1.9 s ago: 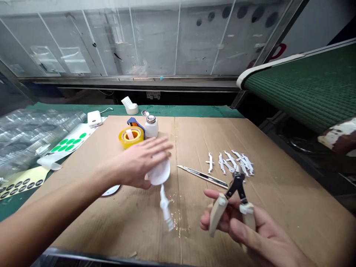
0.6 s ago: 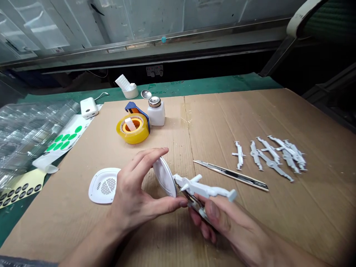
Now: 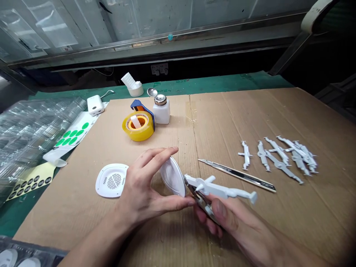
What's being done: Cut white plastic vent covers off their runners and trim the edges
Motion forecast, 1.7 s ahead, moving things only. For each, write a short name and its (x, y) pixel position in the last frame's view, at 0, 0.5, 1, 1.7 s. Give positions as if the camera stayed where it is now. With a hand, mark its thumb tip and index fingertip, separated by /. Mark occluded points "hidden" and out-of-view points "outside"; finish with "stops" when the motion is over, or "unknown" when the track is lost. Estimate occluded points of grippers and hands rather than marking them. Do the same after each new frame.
white oval vent cover: (173, 177) (172, 176) (170, 177) (162, 182)
white plastic runner: (218, 190) (217, 184) (213, 179) (195, 165)
cream-handled flush cutters: (205, 203) (202, 199) (199, 196) (191, 206)
left hand: (193, 205)/(178, 149) (193, 201)/(176, 149) (191, 198)/(175, 149) (180, 198)/(168, 161)
right hand: (206, 198)/(199, 223) (207, 198)/(191, 211) (204, 200)/(201, 219) (196, 189)/(182, 217)

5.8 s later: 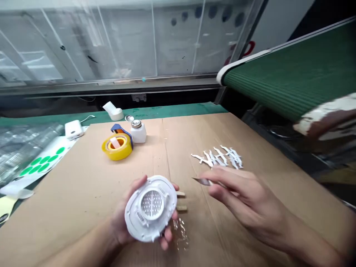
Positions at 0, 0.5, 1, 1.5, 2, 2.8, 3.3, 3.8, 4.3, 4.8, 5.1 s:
white oval vent cover: hidden hidden hidden hidden hidden hidden (122, 174) (128, 177) (126, 185) (114, 178) (147, 231)
white oval vent cover: (151, 208) (151, 211) (151, 213) (152, 216) (152, 219) (153, 222) (132, 173) (142, 178) (138, 176) stops
slim metal utility knife: (214, 185) (183, 197) (181, 198) (182, 199) (180, 201) (183, 187) (194, 175) (191, 169) (178, 195) (178, 184) (180, 185)
left hand: (149, 174)/(179, 189) (151, 183)/(175, 201) (153, 184)/(175, 203) (153, 186)/(175, 207) (155, 189)/(175, 207) (158, 189)/(179, 217) (136, 178)/(136, 166) (141, 182)/(136, 159) (136, 200)/(136, 171) (130, 197)/(131, 161) (150, 188)/(181, 228)
right hand: (208, 186)/(199, 184) (175, 203)/(181, 199) (173, 199)/(185, 202) (175, 199)/(188, 204) (171, 200)/(188, 206) (168, 199)/(176, 195) (184, 173)/(195, 182) (182, 171)/(183, 164) (174, 205)/(167, 187) (174, 192)/(173, 183) (177, 189)/(174, 186)

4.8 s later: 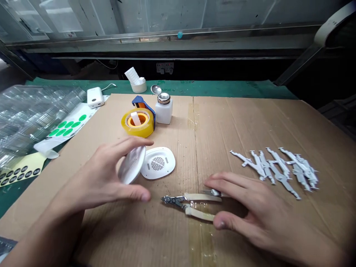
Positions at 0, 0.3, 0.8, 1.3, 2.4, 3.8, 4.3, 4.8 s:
white oval vent cover: (132, 165) (169, 243) (167, 244) (167, 245) (165, 254) (170, 252) (173, 250) (168, 248)
slim metal utility knife: (219, 194) (226, 199) (212, 223) (211, 223) (205, 226) (209, 211) (217, 190) (217, 177)
left hand: (150, 196)/(153, 146) (175, 186)/(217, 255) (174, 187)/outside (180, 193)/outside (180, 197)/outside (179, 191)/outside (180, 190)/outside (179, 196)/(214, 262)
right hand: (215, 208)/(206, 187) (220, 204)/(212, 194) (201, 230)/(200, 215) (202, 229)/(212, 226) (197, 228)/(217, 233) (194, 214)/(202, 221) (203, 194)/(204, 185) (219, 172)/(211, 158)

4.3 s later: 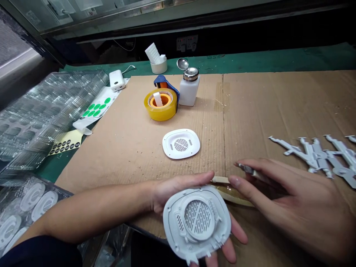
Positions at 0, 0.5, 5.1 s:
white oval vent cover: (197, 222) (194, 219) (167, 148)
slim metal utility knife: (256, 174) (258, 162) hidden
left hand: (205, 172)/(247, 248) (206, 176)/(246, 240) (146, 113)/(197, 127)
right hand: (237, 176)/(237, 168) (256, 157)/(247, 141) unknown

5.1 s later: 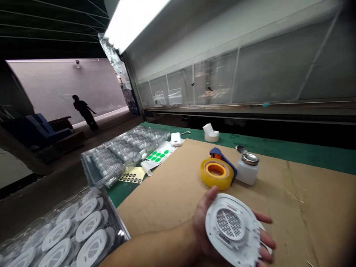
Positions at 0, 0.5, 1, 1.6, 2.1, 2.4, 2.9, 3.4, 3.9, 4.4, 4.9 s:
white oval vent cover: (233, 228) (238, 225) (250, 235) (255, 238) (253, 238) (254, 238) (255, 239) (257, 240) (266, 249) outside outside
left hand: (214, 183)/(270, 220) (219, 187)/(253, 202) (230, 198)/(261, 208) (232, 199)/(266, 212) (234, 201)/(263, 212) (235, 202)/(264, 211) (235, 202)/(268, 214) (237, 203)/(270, 215) (241, 221)/(267, 216) outside/(272, 234) outside/(293, 255)

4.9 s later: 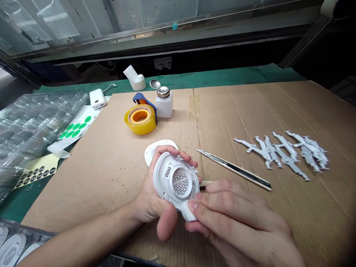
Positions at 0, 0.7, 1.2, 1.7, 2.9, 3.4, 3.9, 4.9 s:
white oval vent cover: (176, 182) (176, 182) (179, 183) (178, 183) (178, 184) (175, 183) (126, 145) (128, 135)
white sponge block: (189, 211) (189, 211) (190, 211) (194, 211) (186, 209) (185, 212) (218, 150) hidden
white pump bottle with metal cap: (164, 105) (164, 105) (164, 105) (164, 105) (164, 105) (164, 105) (164, 105) (172, 103)
left hand: (164, 227)/(175, 156) (165, 227)/(176, 157) (169, 226)/(177, 157) (172, 241)/(178, 157) (182, 226)/(177, 159) (171, 232)/(176, 157) (90, 139)/(131, 126) (97, 129)/(129, 111)
right hand: (192, 214)/(187, 213) (193, 216)/(187, 214) (197, 216)/(190, 211) (198, 220)/(193, 208) (192, 210)/(185, 207) (195, 211)/(184, 211) (221, 148)/(209, 140) (171, 96)/(174, 94)

